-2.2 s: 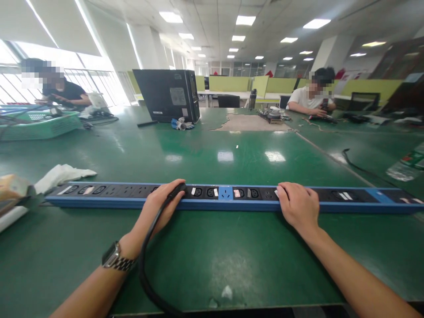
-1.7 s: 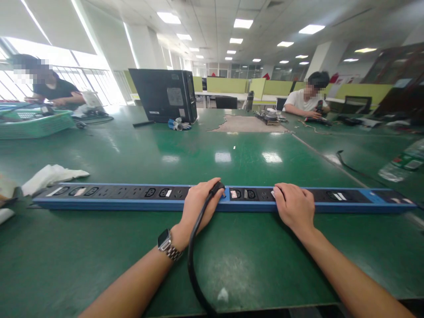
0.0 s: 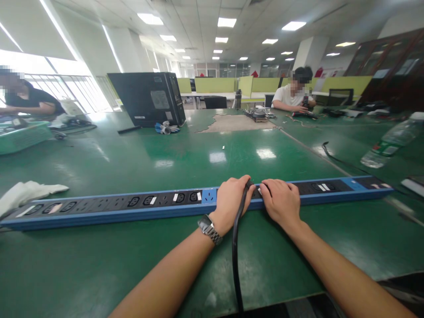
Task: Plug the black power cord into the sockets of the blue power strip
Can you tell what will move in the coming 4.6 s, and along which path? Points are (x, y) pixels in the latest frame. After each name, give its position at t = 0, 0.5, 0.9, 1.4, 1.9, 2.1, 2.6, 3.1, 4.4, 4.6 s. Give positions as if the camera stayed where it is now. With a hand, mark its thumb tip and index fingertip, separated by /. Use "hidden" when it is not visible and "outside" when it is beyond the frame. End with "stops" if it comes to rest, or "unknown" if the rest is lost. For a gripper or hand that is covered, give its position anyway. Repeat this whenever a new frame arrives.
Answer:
black power cord with plug: (235, 238) (258, 240) (258, 241) (264, 240) (250, 222) (149, 238) (134, 252) (126, 259) (198, 244) (205, 241)
left hand: (253, 186)/(250, 182) (255, 194)/(259, 185) (255, 192)/(255, 183) (256, 193)/(257, 184) (260, 158)/(254, 142) (183, 174)/(176, 165) (166, 198)/(165, 188) (166, 206)/(165, 193) (212, 197)/(212, 189) (224, 191)/(221, 181)

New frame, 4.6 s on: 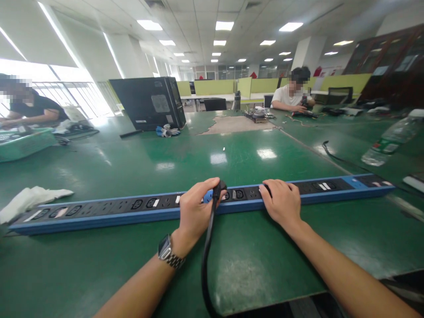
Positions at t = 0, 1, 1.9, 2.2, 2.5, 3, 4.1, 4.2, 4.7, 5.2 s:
black power cord with plug: (208, 242) (263, 243) (146, 258) (125, 257) (130, 255) (186, 245) (257, 242) (259, 242) (267, 241) (122, 247)
left hand: (225, 193)/(222, 183) (255, 189)/(260, 182) (170, 202)/(170, 193) (164, 201)/(161, 194) (163, 200)/(160, 192) (211, 195)/(210, 192) (252, 194)/(256, 194) (251, 195)/(257, 194) (257, 191)/(262, 187) (163, 199)/(160, 191)

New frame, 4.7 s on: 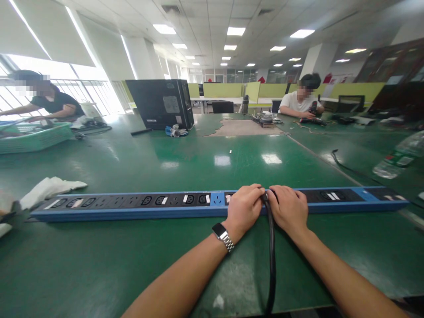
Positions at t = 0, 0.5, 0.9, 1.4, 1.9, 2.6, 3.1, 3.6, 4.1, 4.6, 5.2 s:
black power cord with plug: (272, 246) (132, 241) (140, 246) (145, 245) (197, 242) (237, 238) (270, 245) (221, 229) (133, 238) (143, 249) (201, 240)
left hand: (264, 195)/(270, 192) (171, 197)/(168, 189) (173, 205)/(174, 198) (172, 204)/(172, 197) (214, 196)/(217, 191) (250, 187)/(250, 184) (261, 199)/(267, 200) (233, 175)/(231, 168) (165, 202)/(166, 192) (169, 207)/(173, 199) (212, 195)/(217, 190)

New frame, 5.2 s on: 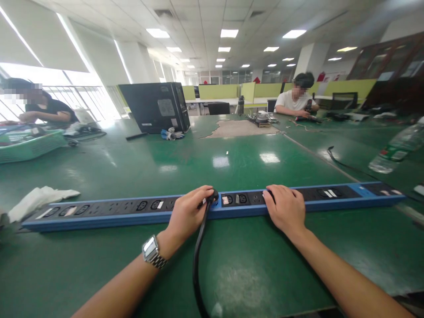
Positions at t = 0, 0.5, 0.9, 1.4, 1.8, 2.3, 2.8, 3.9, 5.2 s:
black power cord with plug: (198, 246) (194, 244) (254, 243) (264, 248) (274, 245) (149, 248) (136, 262) (207, 249) (262, 249)
left hand: (208, 199)/(214, 193) (213, 196)/(218, 188) (254, 195)/(261, 191) (260, 201)/(266, 198) (259, 201)/(265, 202) (176, 193)/(174, 182) (172, 209)/(173, 197) (228, 199)/(223, 200) (266, 196)/(258, 195)

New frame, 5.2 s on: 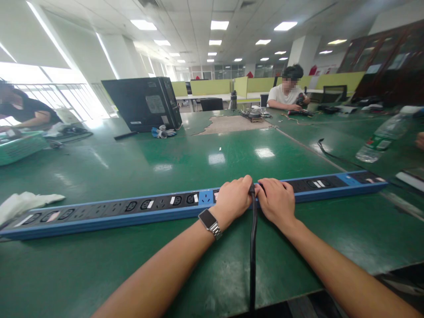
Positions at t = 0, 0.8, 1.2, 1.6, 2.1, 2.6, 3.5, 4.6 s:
black power cord with plug: (254, 242) (213, 226) (110, 253) (124, 256) (175, 242) (188, 242) (255, 242) (117, 248)
left hand: (257, 190)/(250, 189) (225, 162)/(224, 157) (158, 201)/(158, 194) (164, 201)/(162, 193) (209, 191)/(207, 191) (210, 189)/(209, 186) (253, 192)/(249, 191) (164, 192)/(164, 185)

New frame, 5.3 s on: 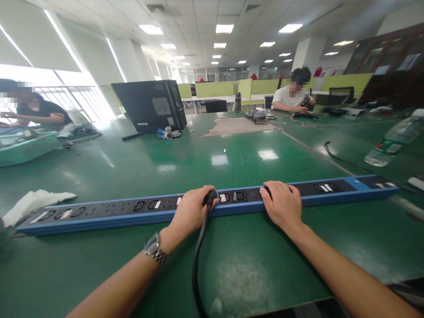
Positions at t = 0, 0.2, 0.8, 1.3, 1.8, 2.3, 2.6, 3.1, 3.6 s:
black power cord with plug: (198, 247) (199, 235) (236, 241) (255, 237) (122, 256) (129, 250) (187, 244) (185, 243) (254, 242)
left hand: (217, 197)/(215, 193) (231, 180)/(230, 179) (258, 188)/(252, 187) (259, 178)/(257, 175) (164, 201)/(164, 193) (180, 190)/(181, 183) (214, 193)/(211, 191) (219, 190)/(216, 185) (259, 191)/(255, 186)

